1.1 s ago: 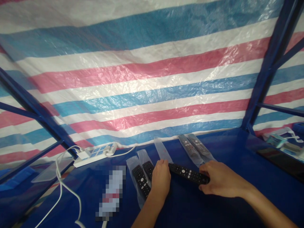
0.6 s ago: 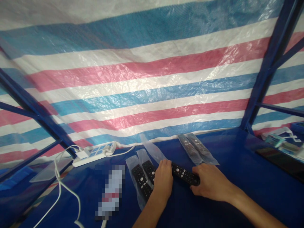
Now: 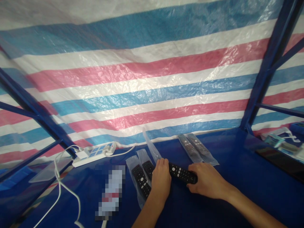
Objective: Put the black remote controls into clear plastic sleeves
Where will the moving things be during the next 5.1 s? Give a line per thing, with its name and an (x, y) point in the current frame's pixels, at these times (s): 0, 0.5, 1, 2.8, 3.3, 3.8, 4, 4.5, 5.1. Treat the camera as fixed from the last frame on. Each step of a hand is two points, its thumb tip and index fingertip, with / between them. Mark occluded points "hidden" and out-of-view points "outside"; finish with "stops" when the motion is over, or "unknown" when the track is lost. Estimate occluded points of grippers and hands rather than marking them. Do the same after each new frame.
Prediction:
black remote control: (181, 173) (179, 172) (175, 168) (175, 155) (181, 153) stops
clear plastic sleeve: (153, 149) (146, 155) (163, 160) (174, 153) (180, 151) stops
black remote control: (150, 172) (150, 172) (150, 172) (150, 172) (150, 172) (150, 172) (150, 179) (154, 175) (173, 163)
clear plastic sleeve: (144, 161) (144, 161) (144, 161) (144, 161) (144, 161) (144, 161) (144, 161) (143, 167) (159, 157)
left hand: (163, 166)/(168, 165) (163, 168)/(168, 165) (174, 177)/(181, 175) unknown
right hand: (190, 183)/(194, 180) (189, 181)/(191, 180) (183, 179)/(189, 178) (175, 157)/(181, 156) (180, 154)/(186, 155) (162, 183)/(169, 177) (161, 191)/(169, 186) (168, 186)/(171, 181) (186, 172)/(190, 175)

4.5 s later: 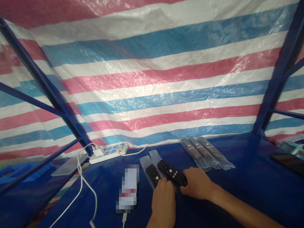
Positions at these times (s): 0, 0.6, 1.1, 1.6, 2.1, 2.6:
black remote control: (172, 173) (191, 162) (199, 174) (192, 175) (184, 167) (185, 172)
clear plastic sleeve: (160, 165) (173, 157) (172, 154) (167, 150) (170, 155) (170, 155)
left hand: (168, 188)/(172, 187) (172, 171)/(176, 172) (172, 163)/(174, 165) (174, 167)/(178, 168) (181, 172)/(185, 173) (177, 169)/(181, 172)
right hand: (183, 185)/(186, 181) (201, 173)/(206, 175) (216, 186)/(224, 186) (199, 184)/(202, 186) (189, 178)/(192, 180) (192, 184)/(196, 183)

